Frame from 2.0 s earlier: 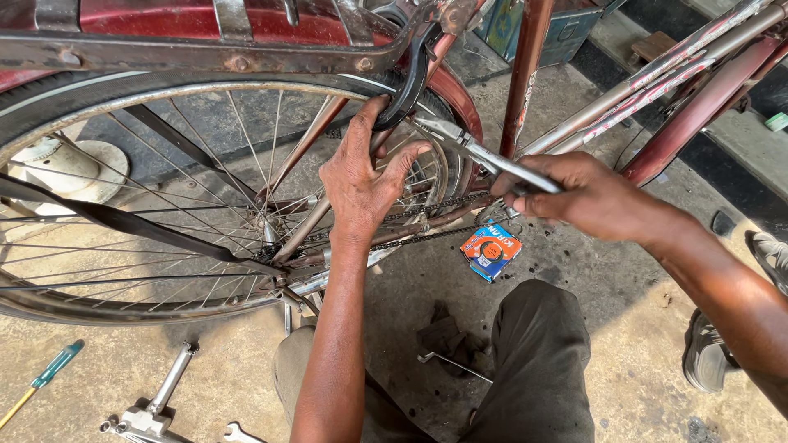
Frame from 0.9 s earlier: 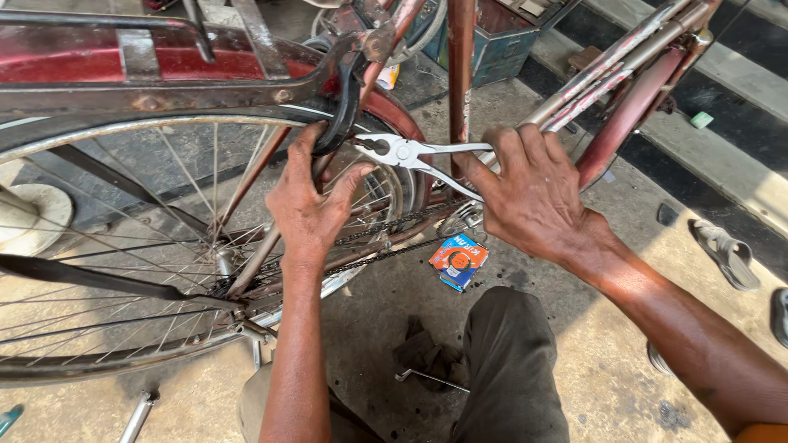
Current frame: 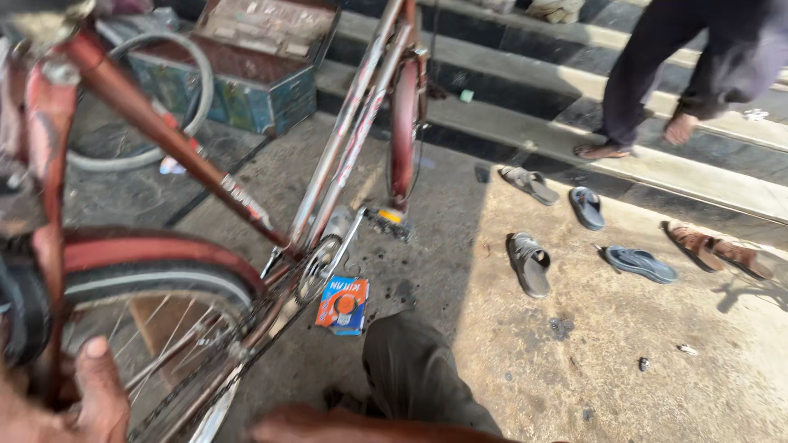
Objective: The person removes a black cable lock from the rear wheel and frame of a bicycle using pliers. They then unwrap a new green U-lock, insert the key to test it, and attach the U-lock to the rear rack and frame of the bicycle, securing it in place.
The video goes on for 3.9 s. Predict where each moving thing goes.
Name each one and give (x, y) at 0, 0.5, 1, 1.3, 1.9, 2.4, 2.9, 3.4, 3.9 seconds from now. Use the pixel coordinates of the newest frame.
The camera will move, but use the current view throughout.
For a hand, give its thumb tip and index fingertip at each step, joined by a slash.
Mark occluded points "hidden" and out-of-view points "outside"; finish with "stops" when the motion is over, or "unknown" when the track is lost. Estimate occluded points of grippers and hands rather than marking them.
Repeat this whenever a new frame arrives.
black ring lock: (25, 302) (47, 257) (51, 258) (57, 259) stops
left hand: (98, 329)/(25, 320) (79, 343)/(9, 309) (96, 332)/(14, 305) (100, 329)/(13, 304) (105, 332)/(16, 303) (105, 332)/(18, 300) (107, 332)/(10, 302) (105, 336)/(2, 308) (113, 335)/(21, 302)
right hand: outside/(213, 440) (107, 287)/(110, 296) (103, 297)/(109, 285) (108, 287)/(119, 288) (113, 286)/(123, 290) (109, 281)/(130, 288) (116, 286)/(128, 282) (138, 293)/(144, 276) (122, 292)/(137, 273)

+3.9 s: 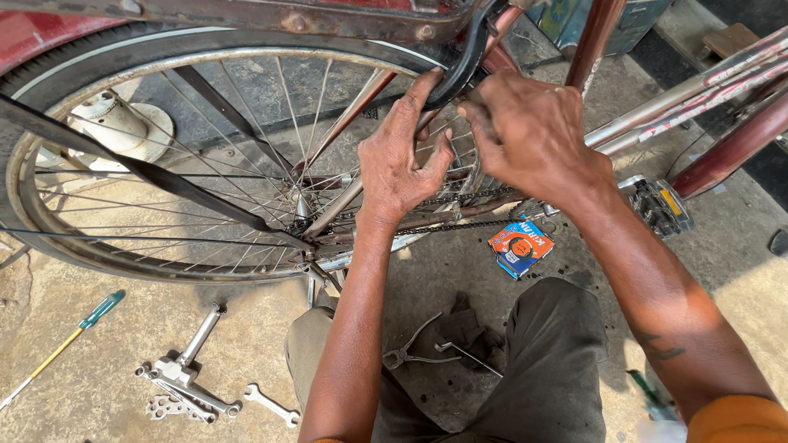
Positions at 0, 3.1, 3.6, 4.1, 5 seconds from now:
steel pliers: (411, 351) (411, 351) (411, 351) (412, 345) (455, 269)
black ring lock: (468, 55) hidden hidden hidden (445, 58)

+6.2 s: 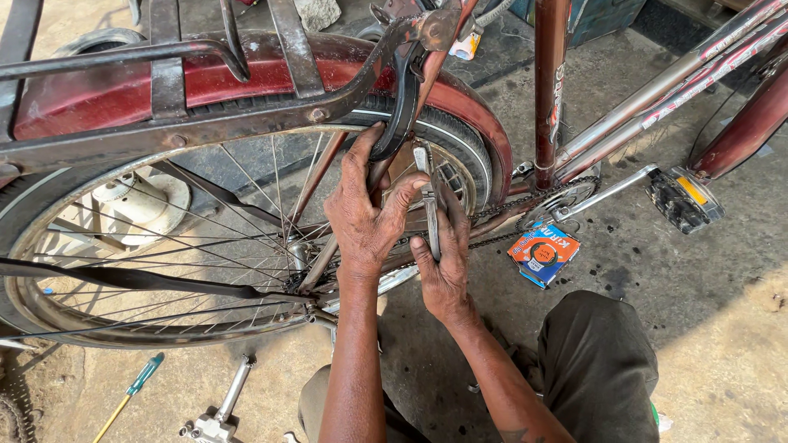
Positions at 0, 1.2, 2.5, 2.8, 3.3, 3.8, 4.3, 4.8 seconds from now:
steel pliers: (430, 199) (416, 190) (416, 201) (415, 198) (459, 203) (523, 187) (462, 188) (435, 111)
black ring lock: (401, 105) (402, 105) (383, 104) (385, 101) (393, 100) (364, 105) (368, 95) (377, 98)
left hand: (432, 179)/(376, 132) (395, 155)/(375, 132) (389, 147)/(365, 124) (379, 159)/(347, 129) (377, 161)/(347, 144) (362, 154)/(335, 141) (357, 148)/(343, 143) (336, 150)/(353, 127)
right hand: (413, 238)/(431, 194) (407, 240)/(402, 234) (403, 248)/(384, 237) (405, 241)/(389, 230) (451, 263)/(449, 224) (466, 251)/(485, 168) (427, 261)/(449, 172) (441, 142)/(420, 87)

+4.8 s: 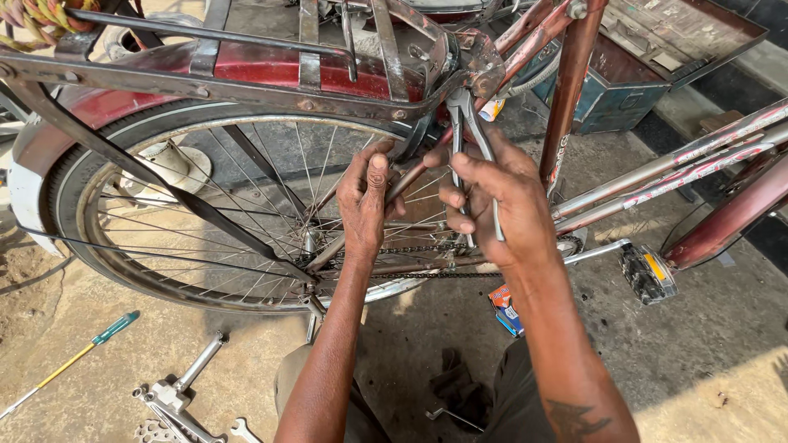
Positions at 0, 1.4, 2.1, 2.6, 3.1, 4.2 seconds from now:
steel pliers: (469, 141) (420, 337) stops
black ring lock: (419, 128) (424, 111) (377, 83) (358, 67) (358, 62) (374, 80)
left hand: (379, 158)/(392, 146) (389, 138)/(383, 138) (316, 90)/(309, 98) (312, 85)/(286, 57) (335, 72)/(287, 45) (350, 113)/(311, 100)
right hand: (463, 169)/(456, 128) outside/(474, 3) (415, 19)/(427, 20) (405, 31)/(422, 45) (435, 48)/(404, 41) (390, 50)/outside

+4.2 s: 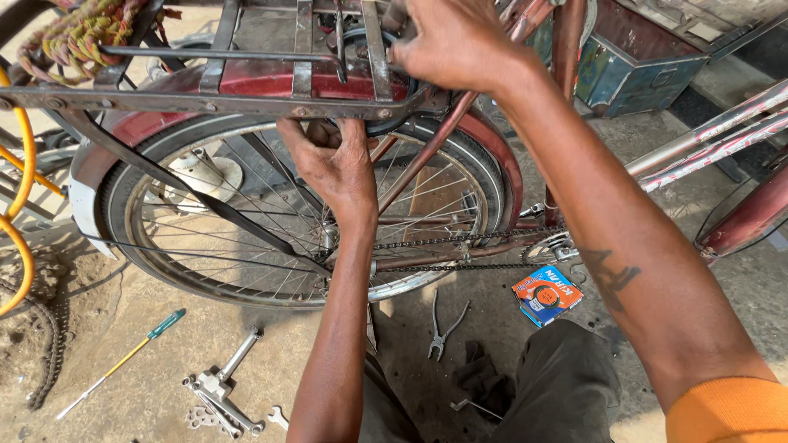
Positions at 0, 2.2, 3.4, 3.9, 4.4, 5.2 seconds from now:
black ring lock: (373, 84) (387, 113) (421, 196) (437, 318) (463, 352) (455, 360)
left hand: (352, 116)/(316, 107) (357, 125)/(359, 127) (355, 177)/(375, 167) (454, 313)/(442, 326) (479, 344)/(468, 348) (449, 357)/(448, 354)
right hand: (387, 54)/(387, 6) (390, 43)/(409, 49) (408, 31)/(398, 14) (412, 62)/(420, 74) unknown

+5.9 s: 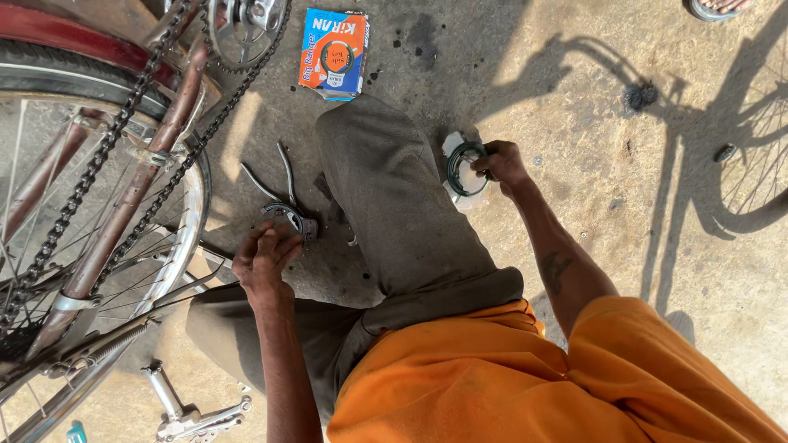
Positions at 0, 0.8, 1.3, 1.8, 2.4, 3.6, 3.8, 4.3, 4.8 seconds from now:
black ring lock: (291, 221) hidden hidden hidden hidden hidden hidden outside outside
green ring lock: (465, 166) (227, 168) (167, 239) (164, 234) (103, 295) (49, 318) outside outside outside
clear plastic bag: (469, 176) (244, 193) (176, 255) (194, 251) (256, 94) hidden hidden hidden hidden
small silver key: hidden hidden hidden hidden (167, 280) (197, 281) (178, 270) (153, 294) (174, 328)
left hand: (269, 230)/(271, 220) (221, 127)/(250, 125) (146, 205)/(189, 191) (129, 234)/(174, 242) (79, 296)/(141, 293) (131, 321)/(148, 269) (182, 312)/(168, 260) (173, 325)/(144, 288) (198, 341)/(169, 340)
right hand: (468, 162)/(469, 151) (320, 104)/(301, 72) (265, 173)/(230, 129) (279, 205)/(258, 185) (329, 95)/(320, 75) (107, 210)/(86, 181) (116, 241)/(73, 213) (160, 279)/(72, 250) (78, 242)/(18, 265)

